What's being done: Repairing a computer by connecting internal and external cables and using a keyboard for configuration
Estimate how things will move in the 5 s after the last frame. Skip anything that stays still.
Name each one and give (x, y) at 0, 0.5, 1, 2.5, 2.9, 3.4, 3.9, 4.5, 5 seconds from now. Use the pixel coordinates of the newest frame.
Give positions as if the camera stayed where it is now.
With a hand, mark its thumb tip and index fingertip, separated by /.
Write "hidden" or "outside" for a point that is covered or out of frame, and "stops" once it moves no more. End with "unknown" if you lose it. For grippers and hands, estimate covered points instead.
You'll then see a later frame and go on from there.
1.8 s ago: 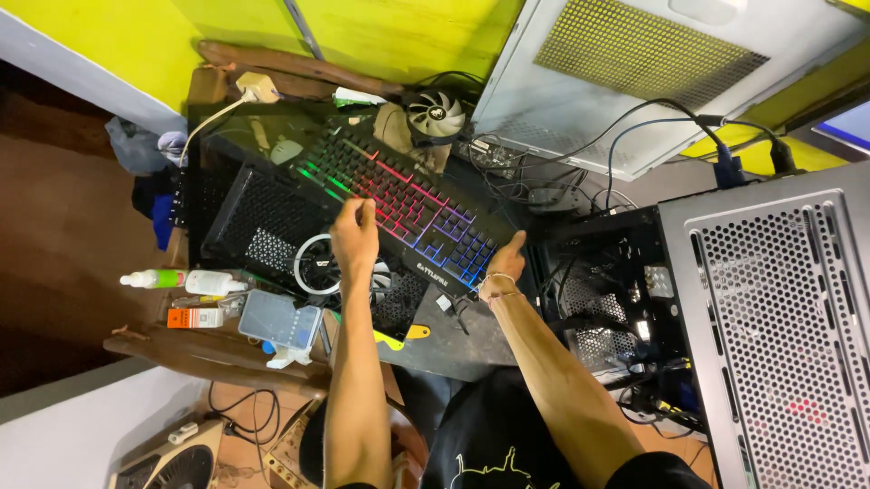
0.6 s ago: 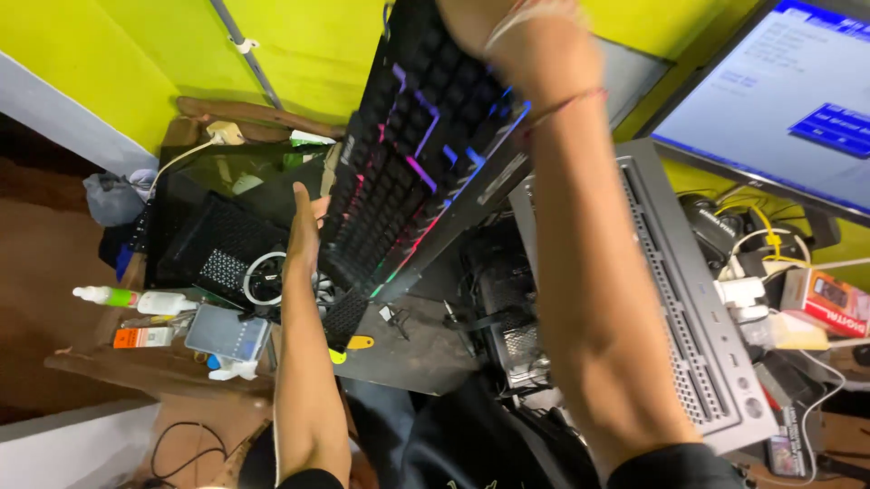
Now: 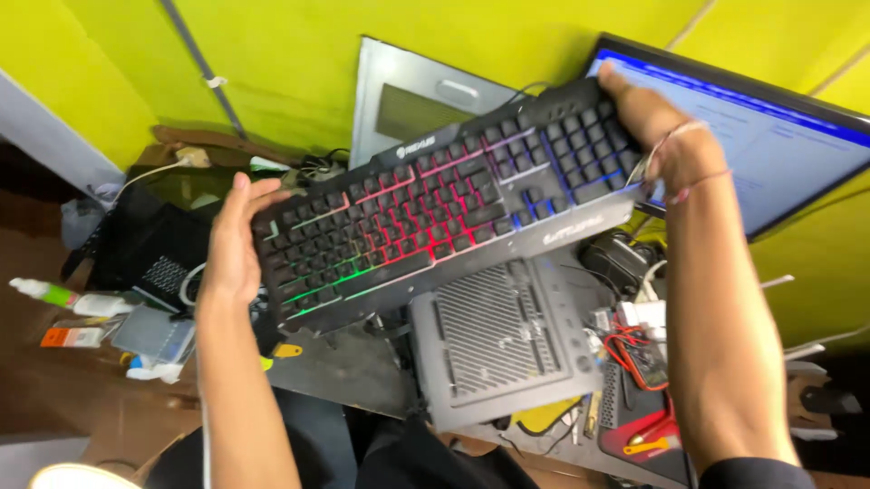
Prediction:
black backlit keyboard: (442, 211) (468, 290) (487, 306) stops
left hand: (241, 178)/(278, 182) (342, 214)/(325, 211) (628, 392)/(615, 350) (634, 393)/(608, 327) (627, 385)/(605, 323) (626, 381)/(605, 322) (625, 376)/(597, 318) (625, 369)/(580, 313) (619, 368)/(584, 313)
right hand: (527, 98)/(535, 137) (628, 202)/(606, 225) (616, 348)/(615, 343) (625, 353)/(627, 328) (620, 345)/(616, 324) (618, 337)/(615, 323) (617, 334)/(613, 324) (614, 327)/(605, 316) (612, 322)/(606, 309)

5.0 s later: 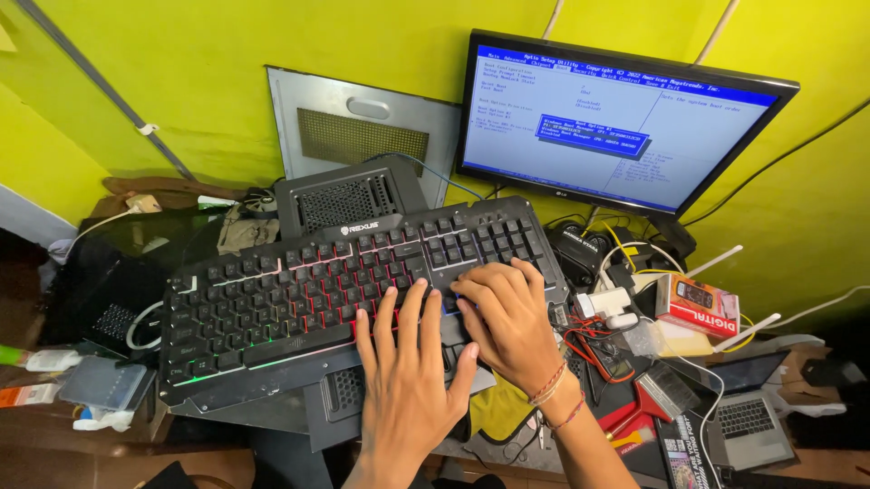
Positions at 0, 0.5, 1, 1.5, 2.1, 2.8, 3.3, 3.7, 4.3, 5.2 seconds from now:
right hand: (462, 301)/(456, 288) (466, 302)/(462, 296) stops

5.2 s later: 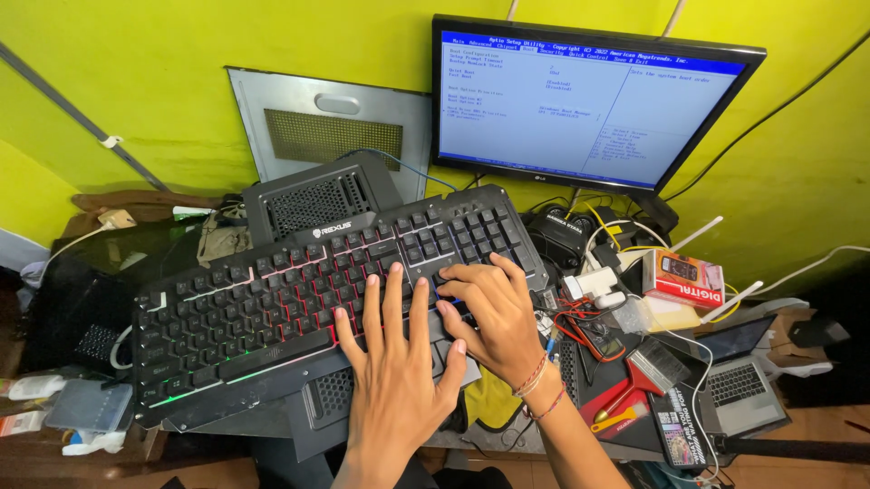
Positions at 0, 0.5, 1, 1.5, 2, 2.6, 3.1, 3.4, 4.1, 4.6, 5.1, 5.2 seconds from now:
left hand: (459, 345)/(423, 281) (458, 344)/(424, 282) (458, 344)/(424, 282) (459, 346)/(424, 284) (458, 344)/(424, 282) (459, 345)/(425, 283) (459, 345)/(425, 283) (458, 344)/(424, 282) (456, 347)/(420, 287) (226, 315)/(137, 299) (236, 310)/(166, 288) (291, 311)/(231, 270)
right hand: (443, 300)/(443, 293) (444, 299)/(444, 293) (443, 299)/(445, 294) (444, 299)/(444, 293) (443, 299)/(445, 294) (443, 299)/(445, 294) (443, 300)/(443, 294) (443, 299)/(445, 294) (440, 302)/(442, 296) (415, 298)/(419, 292) (384, 303)/(389, 289) (383, 303)/(385, 284)

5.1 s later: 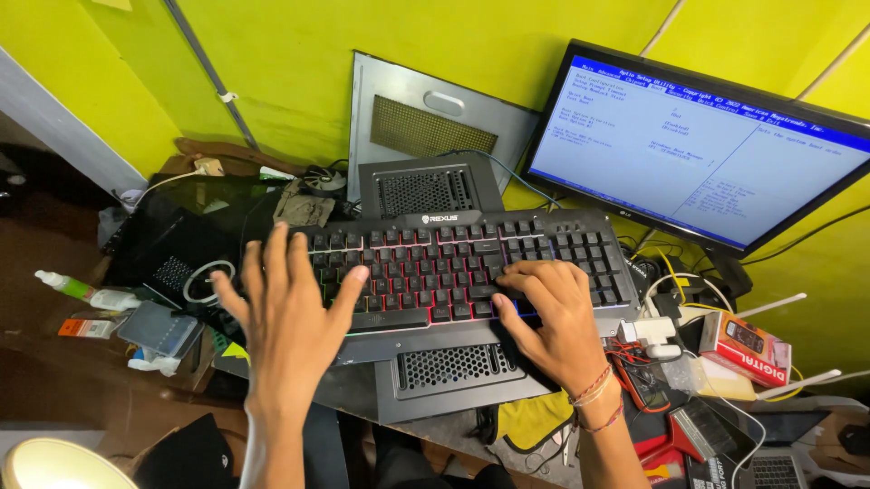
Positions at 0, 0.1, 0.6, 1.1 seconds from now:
left hand: (361, 272)/(299, 238) (409, 285)/(359, 235) (484, 286)/(454, 233) (501, 279)/(464, 230)

